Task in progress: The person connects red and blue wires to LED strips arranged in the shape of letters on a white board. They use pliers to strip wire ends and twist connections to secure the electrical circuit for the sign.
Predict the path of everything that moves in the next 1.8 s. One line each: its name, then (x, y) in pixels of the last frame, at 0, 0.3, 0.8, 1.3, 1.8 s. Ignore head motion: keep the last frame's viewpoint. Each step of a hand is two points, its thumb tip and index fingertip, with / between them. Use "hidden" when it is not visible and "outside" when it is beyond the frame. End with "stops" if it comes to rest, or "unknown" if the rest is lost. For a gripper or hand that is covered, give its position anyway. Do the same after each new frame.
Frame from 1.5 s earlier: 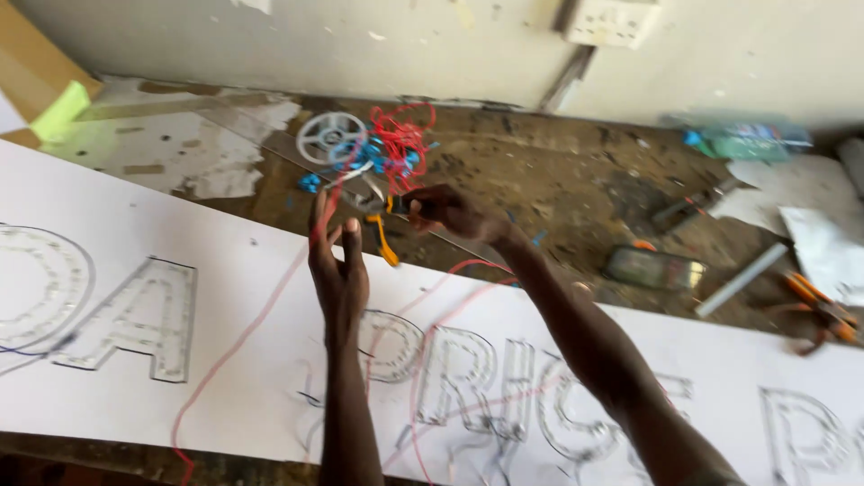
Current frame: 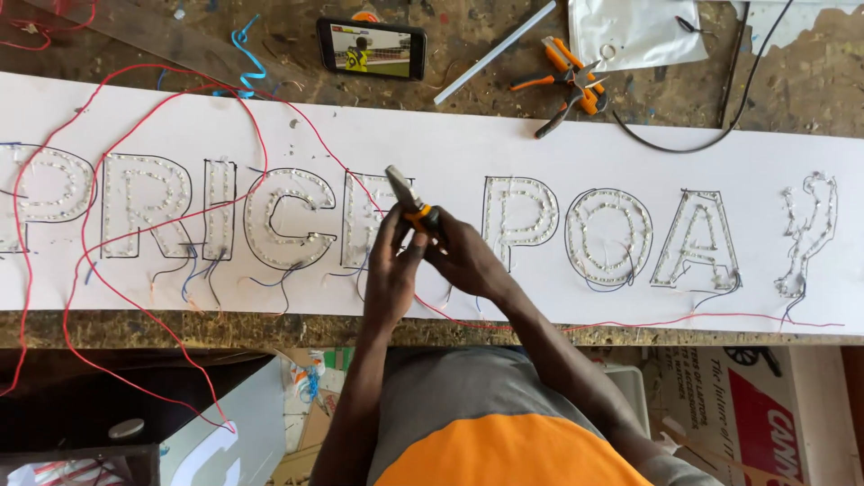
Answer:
orange and black long-nose pliers: (417, 213) (414, 233) (476, 263) (680, 295) (722, 300)
left hand: (424, 235)/(408, 200) (413, 234)/(419, 216) (468, 242)/(473, 233) (661, 267)/(645, 268) (702, 237)/(693, 237)
right hand: (416, 246)/(420, 227) (409, 259)/(415, 240) (469, 288)/(475, 291) (675, 320)/(653, 308) (734, 325)/(691, 301)

